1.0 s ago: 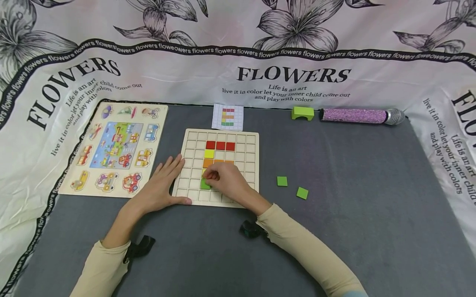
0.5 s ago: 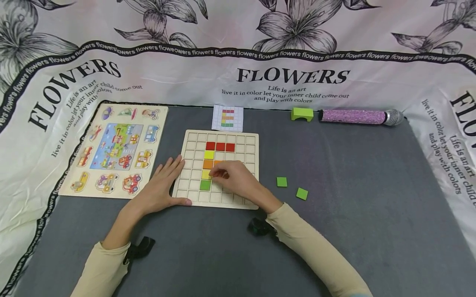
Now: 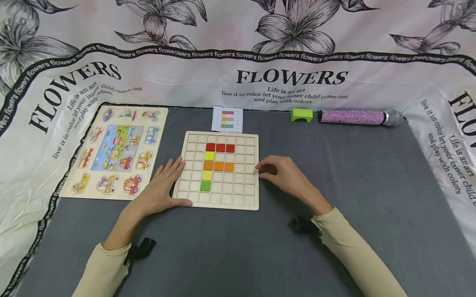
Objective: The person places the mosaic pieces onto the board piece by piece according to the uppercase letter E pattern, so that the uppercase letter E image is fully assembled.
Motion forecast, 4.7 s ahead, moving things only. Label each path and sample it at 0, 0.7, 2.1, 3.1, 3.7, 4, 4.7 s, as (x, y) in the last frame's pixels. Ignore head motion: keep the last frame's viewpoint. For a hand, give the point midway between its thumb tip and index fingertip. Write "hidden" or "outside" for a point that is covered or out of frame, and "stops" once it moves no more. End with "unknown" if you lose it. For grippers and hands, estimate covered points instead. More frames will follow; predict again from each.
green square mosaic tile: (281, 182) (280, 183) (216, 187) stops
green square mosaic tile: (302, 194) (302, 194) (302, 194) (302, 194) (302, 194) (299, 197) (248, 188)
right hand: (261, 173) (279, 182) (217, 185) (242, 179) (302, 191) (297, 193) (250, 184)

